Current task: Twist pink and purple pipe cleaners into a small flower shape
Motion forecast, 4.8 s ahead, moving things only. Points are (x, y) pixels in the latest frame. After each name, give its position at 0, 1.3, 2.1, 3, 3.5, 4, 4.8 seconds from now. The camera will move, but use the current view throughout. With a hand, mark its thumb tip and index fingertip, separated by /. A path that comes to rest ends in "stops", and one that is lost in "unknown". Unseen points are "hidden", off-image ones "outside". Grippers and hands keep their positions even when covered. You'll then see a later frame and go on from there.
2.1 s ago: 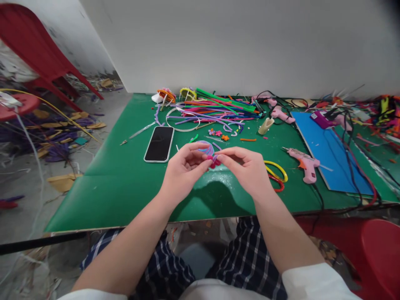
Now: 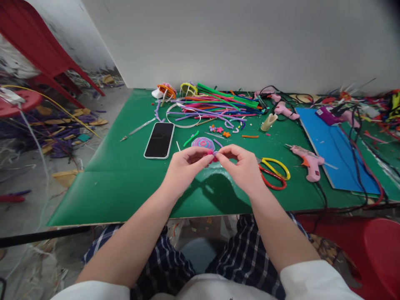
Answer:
left hand: (214, 158)/(213, 150) (209, 153)/(209, 154) (214, 161)/(213, 162) (213, 160)/(216, 153) (210, 160)/(215, 157) (207, 161)/(214, 160) (210, 163)/(215, 157)
right hand: (218, 156)/(216, 158) (214, 160)/(207, 157) (219, 161)/(213, 159) (218, 156)/(216, 154) (217, 158)/(216, 158) (215, 160)/(214, 160) (217, 154)/(216, 154)

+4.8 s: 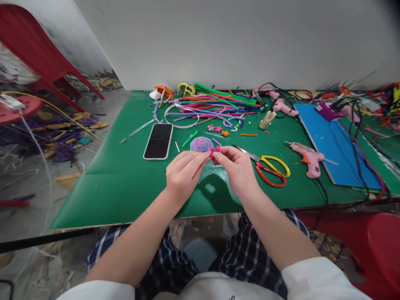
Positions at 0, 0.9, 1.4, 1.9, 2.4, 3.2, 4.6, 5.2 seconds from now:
small magenta pipe cleaner flower: (214, 152) (212, 158) (208, 161) (209, 155) (208, 159) (210, 161) (219, 181) (227, 132)
left hand: (208, 162)/(213, 156) (209, 158)/(209, 159) (209, 155)/(209, 161) (209, 156)/(208, 159) (210, 160)/(209, 163) (211, 162)/(214, 161) (221, 183)/(220, 179) (209, 167)/(212, 166)
right hand: (214, 153)/(214, 153) (210, 160)/(209, 161) (214, 157)/(212, 154) (215, 157)/(209, 155) (215, 159)/(209, 160) (215, 159)/(212, 158) (223, 182)/(221, 176) (231, 132)/(230, 132)

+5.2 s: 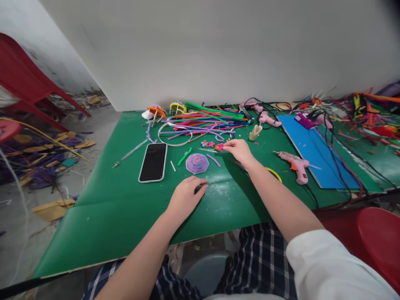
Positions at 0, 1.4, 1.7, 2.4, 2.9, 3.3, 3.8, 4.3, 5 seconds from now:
small magenta pipe cleaner flower: (220, 148) (200, 174) (199, 173) (199, 172) (200, 174) (199, 173) (204, 177) (200, 172) (200, 174)
left hand: (206, 186)/(209, 184) (200, 174)/(191, 167) (199, 174)/(193, 168) (198, 173)/(198, 172) (200, 175)/(201, 173) (198, 174)/(200, 173) (202, 178)/(203, 175) (198, 172)/(196, 172) (198, 176)/(198, 175)
right hand: (224, 148)/(223, 147) (201, 172)/(202, 174) (201, 172)/(201, 174) (201, 172)/(199, 173) (203, 175)/(200, 175) (201, 175)/(199, 175) (206, 180)/(204, 181) (200, 173)/(198, 172) (203, 175)/(199, 175)

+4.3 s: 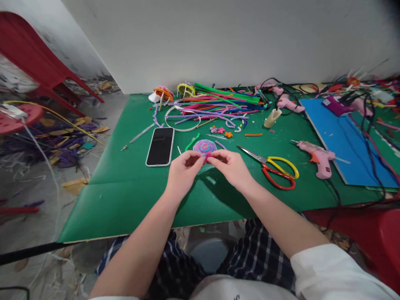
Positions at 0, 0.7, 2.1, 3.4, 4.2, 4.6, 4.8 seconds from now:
left hand: (206, 158)/(203, 158) (206, 163)/(206, 161) (206, 162)/(206, 159) (207, 158)/(206, 152) (210, 160)/(205, 147) (207, 159)/(207, 154) (206, 158)/(207, 155)
right hand: (208, 159)/(206, 159) (211, 162)/(207, 161) (211, 158)/(208, 162) (215, 153)/(210, 155) (213, 155)/(210, 156) (214, 162)/(208, 161) (214, 156)/(211, 157)

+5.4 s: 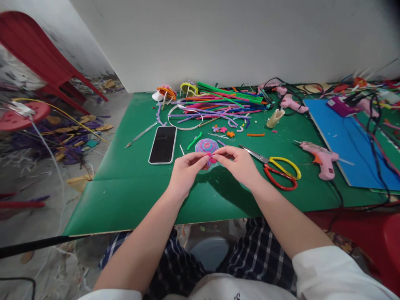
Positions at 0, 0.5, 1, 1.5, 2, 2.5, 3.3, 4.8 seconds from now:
left hand: (210, 158)/(209, 156) (211, 159)/(206, 146) (209, 158)/(202, 150) (210, 159)/(199, 148) (210, 160)/(200, 155) (210, 159)/(199, 152) (208, 157)/(198, 151) (210, 158)/(209, 157)

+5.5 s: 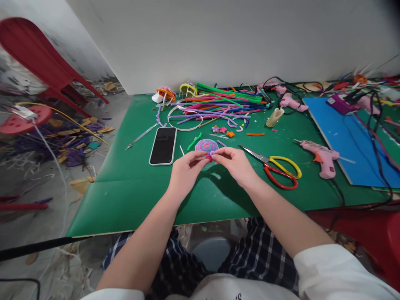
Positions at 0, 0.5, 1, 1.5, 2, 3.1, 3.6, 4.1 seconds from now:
small magenta pipe cleaner flower: (210, 157) (209, 160) (209, 160) (210, 157) (209, 159) (212, 160) (225, 181) (223, 182)
left hand: (209, 160)/(208, 151) (210, 160)/(208, 160) (208, 160)/(208, 161) (207, 157)/(207, 156) (208, 158)/(208, 158) (213, 161)/(211, 159) (208, 162)/(209, 157) (222, 184)/(225, 177)
right hand: (212, 157)/(211, 156) (211, 158)/(211, 160) (211, 160)/(209, 163) (212, 155)/(212, 159) (211, 156)/(211, 159) (215, 154)/(212, 152) (226, 172)/(224, 172) (227, 183)/(226, 181)

